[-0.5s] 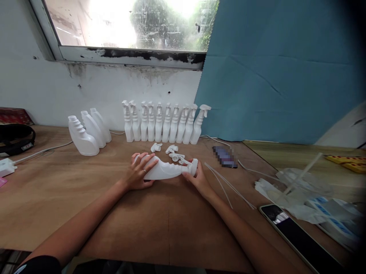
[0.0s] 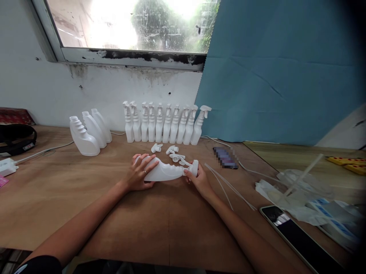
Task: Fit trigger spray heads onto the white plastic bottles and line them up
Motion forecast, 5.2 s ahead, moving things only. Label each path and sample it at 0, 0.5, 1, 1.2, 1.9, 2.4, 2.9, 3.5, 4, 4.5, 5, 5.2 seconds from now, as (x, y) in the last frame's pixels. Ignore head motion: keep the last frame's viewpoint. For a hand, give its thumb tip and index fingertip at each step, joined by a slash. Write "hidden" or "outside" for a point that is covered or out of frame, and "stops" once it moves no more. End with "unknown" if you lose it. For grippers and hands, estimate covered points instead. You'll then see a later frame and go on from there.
white plastic bottle with trigger sprayer: (164, 171) (165, 172) (167, 176) (168, 176) (157, 169) (131, 142) (115, 128) (122, 123) stops
white trigger spray head: (156, 148) (156, 148) (156, 148) (156, 148) (156, 148) (156, 148) (156, 148) (156, 148) (157, 147) (159, 159) (175, 177) (175, 176)
left hand: (153, 179)/(159, 161) (153, 179)/(159, 162) (155, 183)/(160, 164) (155, 183)/(160, 164) (144, 164)/(145, 149) (124, 150)/(116, 144) (120, 140)/(111, 138) (125, 139)/(119, 135) (158, 157)/(158, 146) (163, 163)/(163, 157) (177, 182)/(179, 173) (175, 180)/(177, 173)
right hand: (184, 170)/(188, 164) (184, 171)/(188, 165) (188, 175)/(187, 166) (189, 176)/(187, 166) (187, 175)/(188, 156) (180, 178)/(181, 161) (178, 179)/(178, 166) (182, 174)/(178, 168) (180, 177)/(174, 175) (179, 177)/(179, 178) (183, 180)/(174, 175) (181, 180)/(177, 175)

